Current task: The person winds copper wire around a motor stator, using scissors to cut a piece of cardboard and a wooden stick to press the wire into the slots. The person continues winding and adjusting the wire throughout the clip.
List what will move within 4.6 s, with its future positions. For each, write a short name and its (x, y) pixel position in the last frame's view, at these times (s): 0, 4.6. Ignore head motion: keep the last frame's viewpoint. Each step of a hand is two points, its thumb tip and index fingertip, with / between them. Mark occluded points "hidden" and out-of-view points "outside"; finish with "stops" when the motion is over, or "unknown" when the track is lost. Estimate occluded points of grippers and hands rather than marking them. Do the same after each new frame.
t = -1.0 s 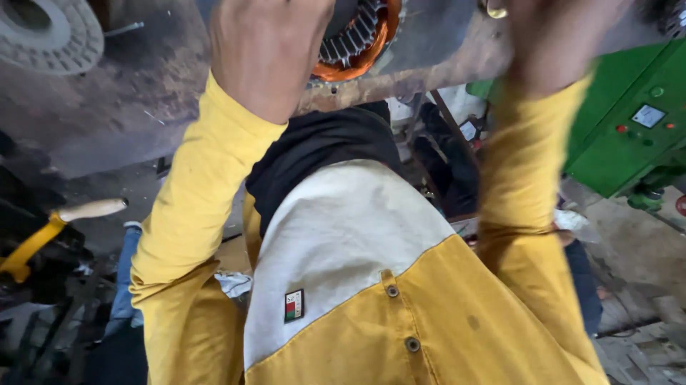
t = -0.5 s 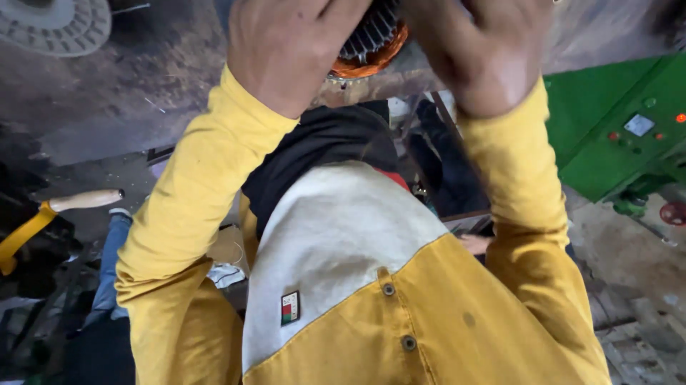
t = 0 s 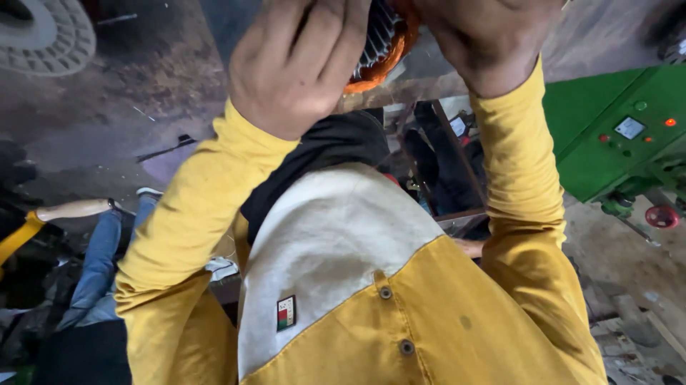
motor stator with thick copper coils: (375, 43) (362, 86)
left hand: (325, 42)/outside (299, 165)/(329, 161)
right hand: (442, 12)/(432, 0) (445, 84)/(435, 68)

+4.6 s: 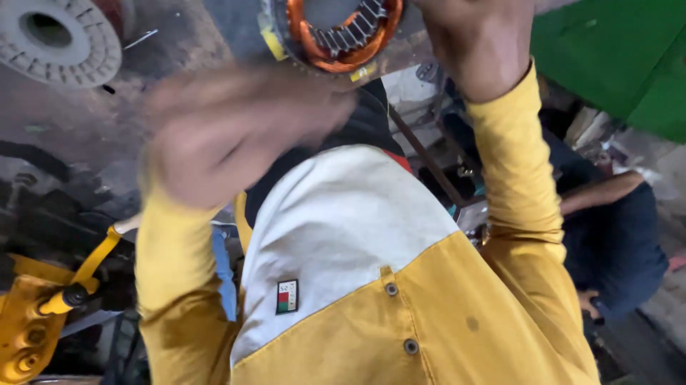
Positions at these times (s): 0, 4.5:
motor stator with thick copper coils: (338, 21) outside
left hand: (297, 124)/(323, 112) outside
right hand: (448, 21)/(431, 4) outside

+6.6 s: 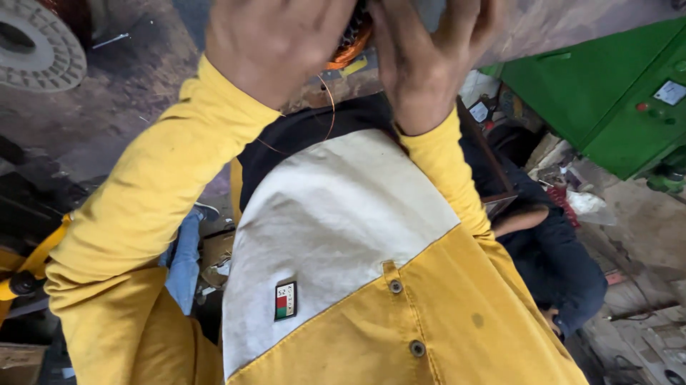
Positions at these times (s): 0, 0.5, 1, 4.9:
motor stator with thick copper coils: (352, 32) (361, 23) (377, 15) hidden
right hand: (386, 6)/outside outside unknown

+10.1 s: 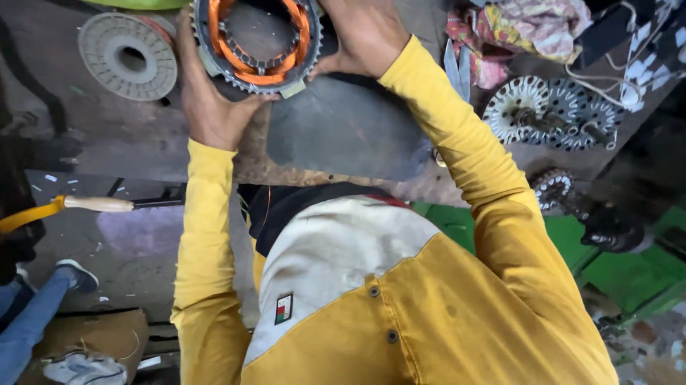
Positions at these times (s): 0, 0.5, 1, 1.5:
motor stator with thick copper coils: (258, 32) (270, 64) (278, 88) hidden
motor stator with small copper coils: hidden hidden (485, 94) (398, 143)
left hand: (297, 80)/outside (350, 302)/(367, 289) (477, 288)/(500, 279) outside

